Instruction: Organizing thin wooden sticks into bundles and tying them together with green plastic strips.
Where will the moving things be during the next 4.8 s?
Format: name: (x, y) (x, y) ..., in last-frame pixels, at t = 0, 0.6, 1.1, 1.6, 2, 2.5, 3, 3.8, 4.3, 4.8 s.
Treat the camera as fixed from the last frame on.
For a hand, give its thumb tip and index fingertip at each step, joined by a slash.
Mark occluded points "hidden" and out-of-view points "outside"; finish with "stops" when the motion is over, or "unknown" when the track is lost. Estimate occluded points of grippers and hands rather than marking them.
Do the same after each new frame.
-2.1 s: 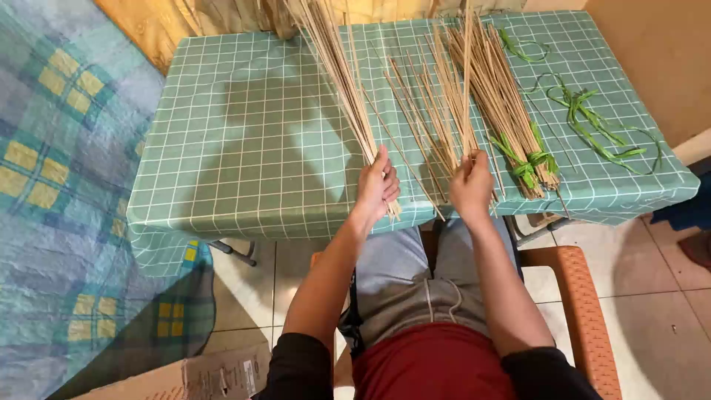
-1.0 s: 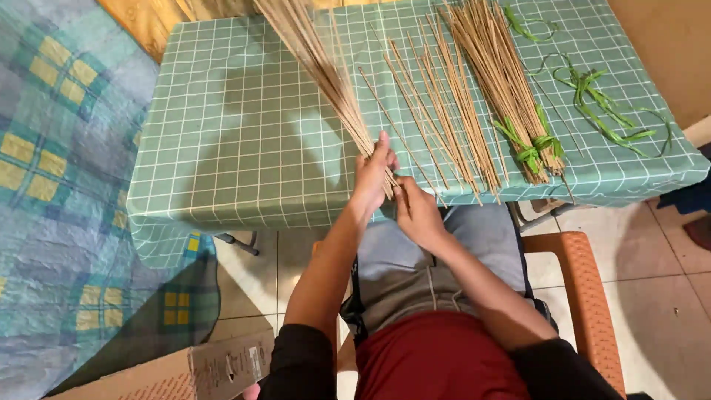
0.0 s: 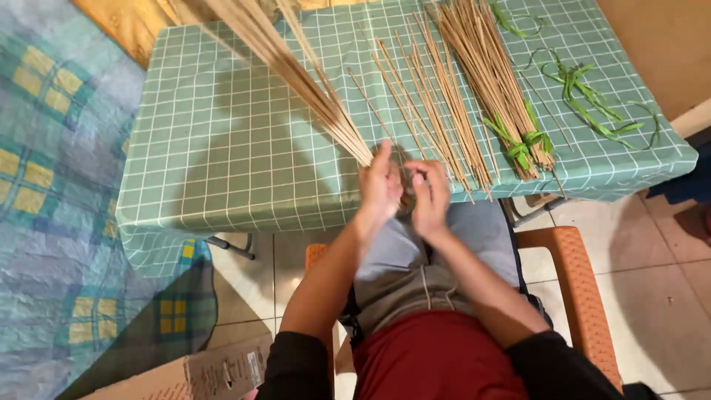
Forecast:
untied bundle of thin wooden sticks: (308, 87) (348, 74) (347, 69) (347, 62) (285, 91) (302, 78) (315, 76) (316, 77) (273, 111) (319, 90)
left hand: (385, 142)/(387, 176) (387, 138)/(382, 169) (391, 137)/(391, 161) (395, 136)/(386, 157) (352, 129)/(361, 161) (376, 131)/(369, 163) (380, 140)/(373, 167) (392, 143)/(389, 162) (325, 130)/(346, 161) (381, 132)/(380, 169)
right hand: (420, 172)/(406, 164) (473, 155)/(474, 154) (478, 147)/(478, 145) (397, 188)/(397, 190) (424, 177)/(414, 187) (441, 160)/(451, 149) (464, 155)/(473, 150) (397, 187)/(395, 187) (434, 179)/(414, 188) (420, 165)/(413, 164)

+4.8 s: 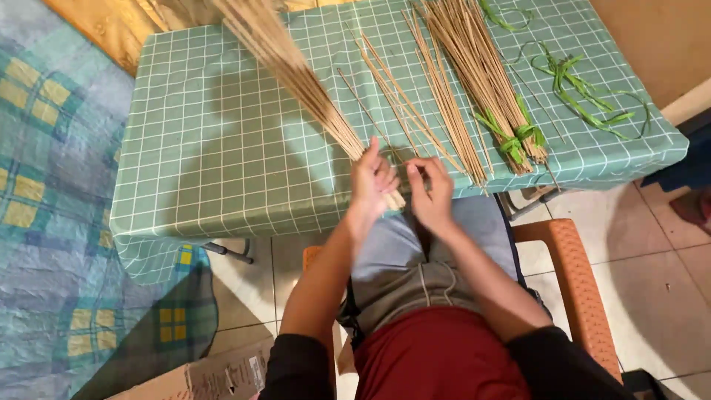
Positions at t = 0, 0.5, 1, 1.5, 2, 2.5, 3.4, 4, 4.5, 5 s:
untied bundle of thin wooden sticks: (309, 94) (313, 87) (316, 86) (320, 89) (299, 93) (326, 97) (302, 82) (307, 84) (319, 72) (305, 66)
left hand: (372, 134)/(373, 171) (372, 140)/(363, 168) (372, 140)/(363, 168) (371, 136)/(377, 162) (346, 132)/(360, 166) (395, 152)/(391, 179) (373, 144)/(368, 168) (363, 138)/(372, 160) (377, 140)/(377, 169) (374, 140)/(365, 169)
right hand: (413, 166)/(406, 164) (440, 160)/(444, 158) (472, 139)/(466, 141) (386, 197)/(383, 198) (406, 190)/(402, 194) (419, 170)/(409, 171) (431, 162)/(441, 163) (430, 153)/(432, 158) (424, 216)/(434, 204) (453, 342)/(419, 336)

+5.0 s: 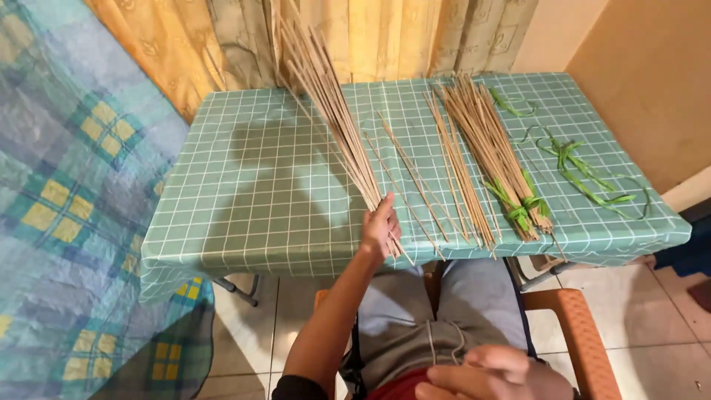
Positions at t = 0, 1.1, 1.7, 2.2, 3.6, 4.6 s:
untied bundle of thin wooden sticks: (339, 128) (351, 137) (334, 136) (340, 136) (330, 133) (364, 142)
single thin wooden stick: (401, 194) (401, 194) (400, 199) (374, 177) hidden hidden
left hand: (392, 194)/(382, 218) (395, 188)/(391, 218) (383, 188)/(382, 215) (389, 190)/(389, 208) (385, 191)/(385, 217) (405, 193)/(398, 219)
right hand: (459, 389)/(426, 380) (399, 268)/(414, 259) (429, 248)/(436, 247) (401, 243)/(402, 244) (452, 222)/(457, 222) (481, 202)/(480, 202)

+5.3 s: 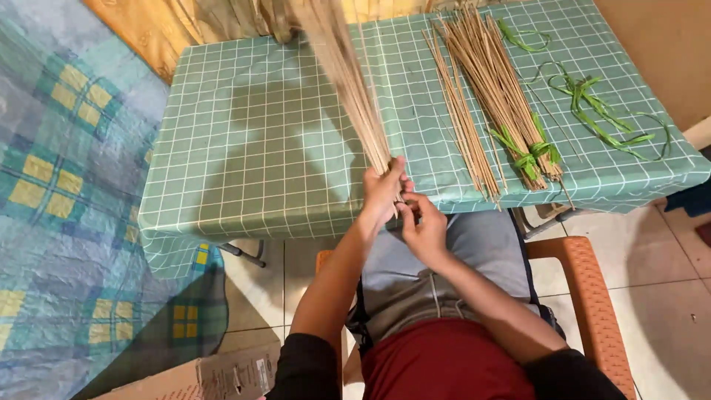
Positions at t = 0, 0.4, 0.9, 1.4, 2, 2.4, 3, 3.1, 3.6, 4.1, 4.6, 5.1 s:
untied bundle of thin wooden sticks: (355, 98) (306, 103) (357, 100) (331, 89) (371, 92) (354, 102) (339, 102) (330, 101) (325, 93) (316, 92) (336, 97) (346, 101)
left hand: (403, 152)/(401, 170) (385, 140)/(386, 172) (415, 157)/(401, 181) (398, 153)/(384, 177) (413, 153)/(411, 173) (404, 151)/(401, 172) (414, 161)/(405, 181) (416, 160)/(406, 180) (406, 156)/(395, 173) (397, 156)/(387, 174) (393, 153)/(400, 162) (399, 148)/(401, 171)
right hand: (399, 203)/(402, 199) (461, 188)/(431, 188) (471, 175)/(488, 169) (498, 169)/(496, 170) (407, 203)/(409, 205) (459, 180)/(443, 189) (434, 196)/(427, 182) (443, 197)/(433, 183) (463, 172)/(481, 158) (495, 166)/(495, 166) (415, 204)/(414, 204) (413, 205)/(410, 206)

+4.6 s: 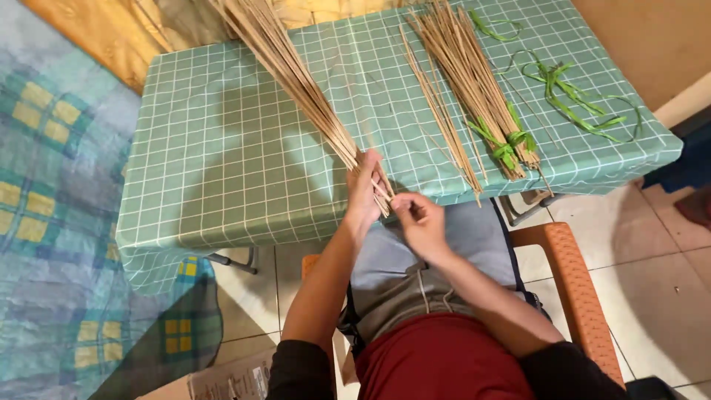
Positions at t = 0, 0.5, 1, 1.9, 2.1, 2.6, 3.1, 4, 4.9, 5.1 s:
untied bundle of thin wooden sticks: (309, 98) (319, 102) (300, 117) (275, 105) (275, 105) (311, 106) (292, 113) (302, 115) (275, 125) (274, 124)
left hand: (371, 151)/(380, 160) (376, 146)/(380, 169) (379, 156)/(379, 183) (366, 153)/(359, 174) (365, 153)/(360, 173) (373, 148)/(378, 162) (344, 144)/(359, 167) (392, 157)/(383, 182) (376, 158)/(367, 179) (386, 160)/(376, 186)
right hand: (396, 201)/(395, 202) (395, 203)/(392, 203) (426, 199)/(414, 186) (472, 165)/(472, 167) (486, 151)/(483, 151) (403, 193)/(401, 190) (416, 193)/(409, 211) (424, 185)/(401, 187) (455, 182)/(419, 178) (444, 178)/(418, 158)

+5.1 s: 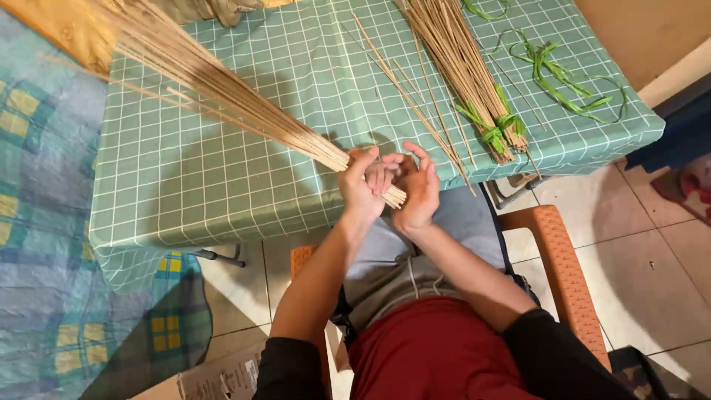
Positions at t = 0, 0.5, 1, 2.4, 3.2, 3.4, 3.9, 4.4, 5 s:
untied bundle of thin wooden sticks: (253, 111) (275, 103) (301, 90) (281, 96) (309, 94) (307, 94) (305, 96) (302, 95) (348, 91)
left hand: (374, 147)/(366, 175) (390, 148)/(393, 165) (381, 137)/(369, 171) (355, 133)/(350, 156) (379, 147)/(364, 167) (377, 147)/(363, 166) (375, 145)/(363, 165) (375, 144)/(364, 164) (392, 146)/(383, 141)
right hand: (436, 164)/(408, 144) (407, 162)/(389, 153) (375, 207)/(384, 162) (386, 214)/(386, 203) (380, 212)/(377, 209) (384, 210)/(379, 208) (384, 204)/(381, 202) (385, 204)/(381, 195) (389, 203)/(383, 196)

